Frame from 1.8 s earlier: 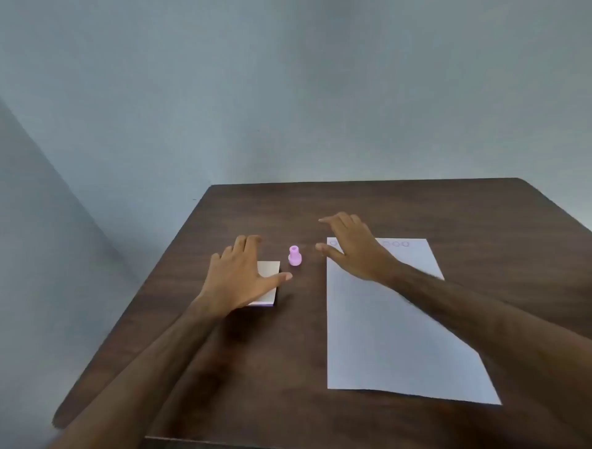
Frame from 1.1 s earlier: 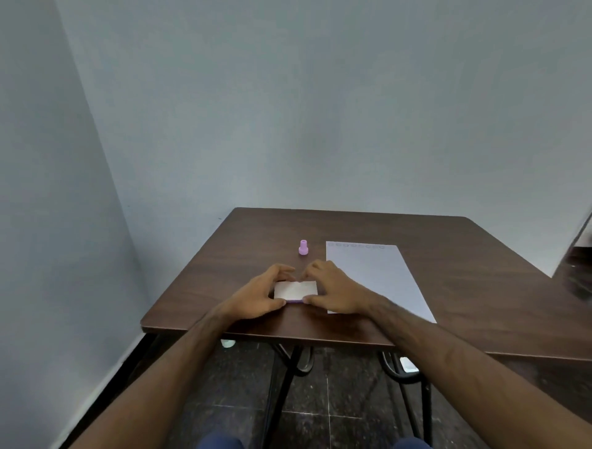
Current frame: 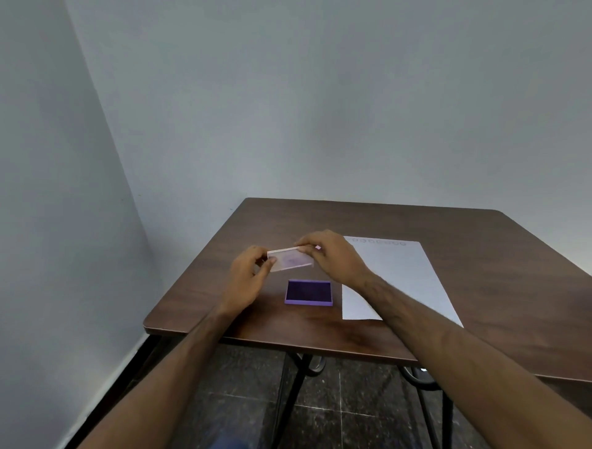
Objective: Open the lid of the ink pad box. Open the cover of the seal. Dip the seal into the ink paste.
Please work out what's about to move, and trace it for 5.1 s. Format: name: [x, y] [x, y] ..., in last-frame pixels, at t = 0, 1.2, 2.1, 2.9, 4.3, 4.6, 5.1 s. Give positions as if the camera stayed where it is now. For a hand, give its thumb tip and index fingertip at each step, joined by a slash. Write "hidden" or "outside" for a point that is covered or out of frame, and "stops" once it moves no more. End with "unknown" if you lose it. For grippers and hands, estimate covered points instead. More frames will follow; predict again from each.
white ink pad lid: [290, 258] [266, 263] stops
purple ink pad box: [309, 293] [310, 286] [310, 277] [306, 276] stops
pink seal stamp: [317, 241] [317, 241] [317, 241] [328, 233] [319, 251] [312, 266] [309, 268]
round pink seal cover: [317, 249] [317, 249] [317, 249] [322, 236] [304, 254] stops
white paper sheet: [393, 277] [404, 293] [429, 326] stops
left hand: [273, 259]/[273, 259] [305, 294]/[300, 252] [308, 284]/[299, 247] [300, 243]/[300, 236] [305, 241]/[311, 237] [302, 236]/[307, 238] [304, 240]/[309, 243]
right hand: [302, 246]/[297, 243] [374, 279]/[374, 275] [353, 263]/[353, 255] [326, 234]/[327, 233] [317, 250]/[315, 248] [309, 266]/[310, 263] [305, 273]/[309, 268]

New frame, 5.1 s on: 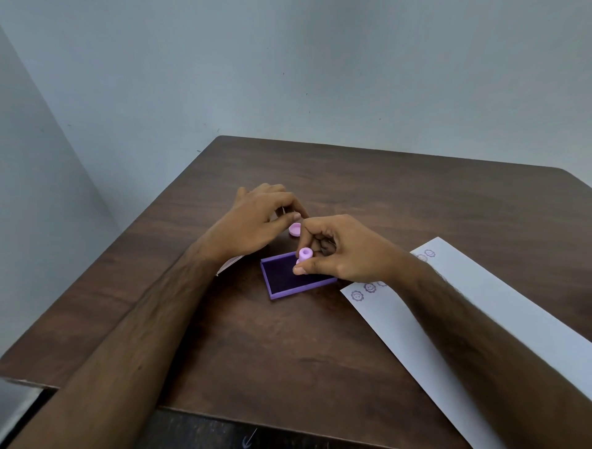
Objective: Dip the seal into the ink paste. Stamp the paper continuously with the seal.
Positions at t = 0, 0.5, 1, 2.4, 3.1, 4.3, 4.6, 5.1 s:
pink seal stamp: [304, 258] [305, 258] [306, 259] [469, 230] [543, 317] [452, 297] stops
white paper sheet: [474, 341] [474, 341] [474, 341] [500, 363] [537, 426] outside stops
left hand: [297, 211]/[304, 215] [297, 211]/[304, 216] [297, 212]/[304, 217] [395, 315]/[411, 281] [415, 345]/[435, 321] [412, 339]/[428, 317] stops
right hand: [297, 267]/[304, 258] [297, 267]/[303, 257] [295, 270]/[306, 258] [457, 223]/[448, 232] [502, 283]/[501, 310] [432, 289]/[440, 292] [430, 290]/[438, 293] [429, 293]/[440, 293]

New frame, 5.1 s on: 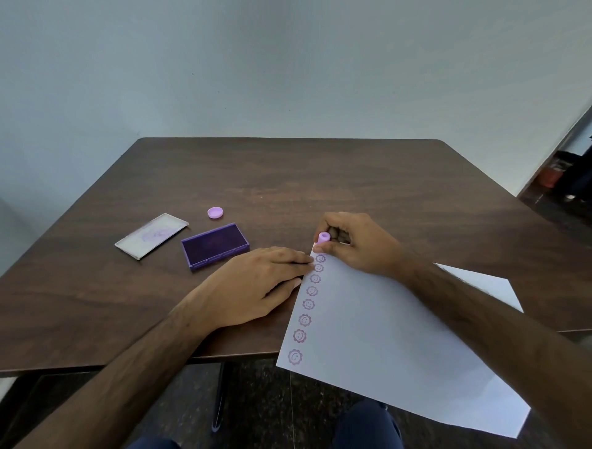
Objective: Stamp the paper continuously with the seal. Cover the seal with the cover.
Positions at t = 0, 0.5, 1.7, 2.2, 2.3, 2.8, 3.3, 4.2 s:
pink seal stamp: [323, 241] [323, 241] [322, 241] [322, 241] [322, 241] [344, 190] [351, 197] [340, 229]
white paper sheet: [402, 329] [402, 329] [402, 329] [402, 329] [402, 329] [402, 329] [402, 329] [389, 315]
left hand: [298, 278]/[314, 262] [296, 278]/[314, 262] [297, 279]/[313, 263] [292, 278]/[313, 263] [290, 277]/[313, 264] [288, 273]/[315, 261] [288, 272]/[313, 258] [281, 251]/[292, 237]
right hand: [318, 244]/[327, 243] [318, 244]/[324, 243] [317, 244]/[324, 243] [317, 246]/[325, 243] [316, 247]/[325, 245] [348, 186]/[339, 191] [356, 193]/[347, 198] [342, 221]/[342, 232]

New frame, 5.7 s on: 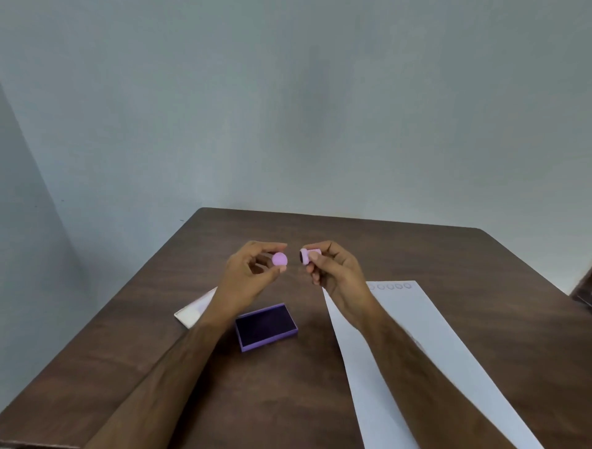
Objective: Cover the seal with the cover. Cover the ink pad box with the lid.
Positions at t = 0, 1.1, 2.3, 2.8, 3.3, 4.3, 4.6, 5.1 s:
white ink pad lid: [199, 308] [199, 308] [199, 308] [199, 308] [209, 299] [263, 298] [265, 300] [271, 317]
pink seal stamp: [310, 256] [299, 267] [290, 281] stops
round pink seal cover: [279, 259] [290, 271] [290, 289] hidden hidden hidden hidden [291, 292]
left hand: [283, 266]/[284, 246] [300, 278]/[293, 245] [255, 263]/[265, 261] [179, 280]/[182, 280] [198, 324]/[186, 296] [227, 311]/[233, 304] [230, 315]/[237, 310] [226, 324]/[243, 322]
right hand: [311, 255]/[305, 253] [296, 270]/[295, 265] [288, 279]/[293, 277] [249, 266]/[246, 261] [239, 281]/[231, 279] [294, 299]/[286, 291] [292, 301]/[286, 295] [306, 313]/[290, 302]

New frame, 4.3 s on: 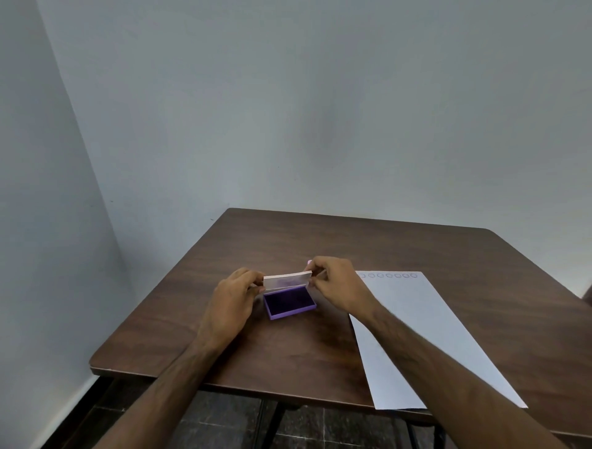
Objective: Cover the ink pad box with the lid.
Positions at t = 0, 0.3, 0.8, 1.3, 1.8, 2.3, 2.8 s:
white ink pad lid: [287, 280] [289, 282] [293, 297] [292, 298] [293, 299] [280, 292] [264, 284]
purple ink pad box: [290, 302] [290, 302] [290, 302] [294, 310] [295, 310] [282, 302] [269, 293]
left hand: [257, 289]/[263, 283] [260, 292]/[266, 288] [258, 299]/[271, 298] [284, 315]/[274, 300] [283, 315]/[277, 302] [270, 306]/[270, 294] [264, 298]/[267, 289]
right hand: [313, 282]/[306, 275] [311, 282]/[306, 278] [323, 293]/[309, 284] [313, 302]/[307, 287] [316, 305]/[309, 289] [305, 298]/[295, 291] [301, 292]/[289, 275]

